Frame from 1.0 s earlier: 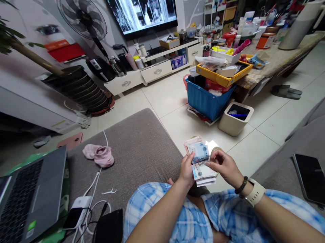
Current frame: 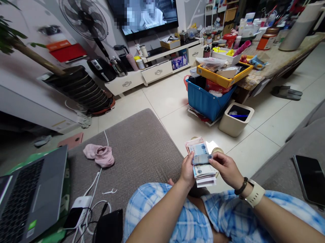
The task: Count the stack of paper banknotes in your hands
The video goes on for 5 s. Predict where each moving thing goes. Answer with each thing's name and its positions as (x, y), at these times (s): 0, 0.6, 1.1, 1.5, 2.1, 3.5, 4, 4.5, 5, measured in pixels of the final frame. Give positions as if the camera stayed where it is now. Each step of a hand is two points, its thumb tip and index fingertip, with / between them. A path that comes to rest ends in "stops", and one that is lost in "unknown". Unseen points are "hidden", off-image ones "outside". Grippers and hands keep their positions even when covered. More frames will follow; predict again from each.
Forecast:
left hand: (194, 152)/(198, 151) (193, 151)/(198, 152) (194, 152)/(197, 153) (194, 152)/(197, 152) (195, 152)/(197, 152) (194, 152)/(198, 153) (194, 152)/(198, 153) (196, 154)/(200, 155) (197, 158)/(201, 157)
right hand: (210, 160)/(210, 162) (211, 160)/(210, 165) (211, 160)/(210, 166) (212, 160)/(212, 168) (208, 165)/(211, 167) (211, 159)/(214, 164) (211, 160)/(214, 165) (211, 161)/(212, 167) (209, 164)/(211, 169)

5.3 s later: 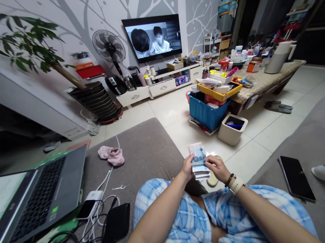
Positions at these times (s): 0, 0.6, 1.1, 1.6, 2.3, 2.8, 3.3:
stack of paper banknotes: (199, 161) (194, 155) (194, 149) (199, 154) (196, 151) (199, 152) (197, 150)
left hand: (195, 153)/(198, 155) (191, 145)/(194, 146) (192, 143)/(193, 142) (198, 147)/(198, 147) (191, 143)/(194, 144) (195, 145)/(197, 148) (192, 143)/(195, 145)
right hand: (206, 163)/(206, 166) (204, 169)/(199, 168) (199, 151)/(202, 150) (206, 146)/(207, 150) (206, 146)/(206, 151) (204, 148)/(204, 153) (205, 148)/(203, 154)

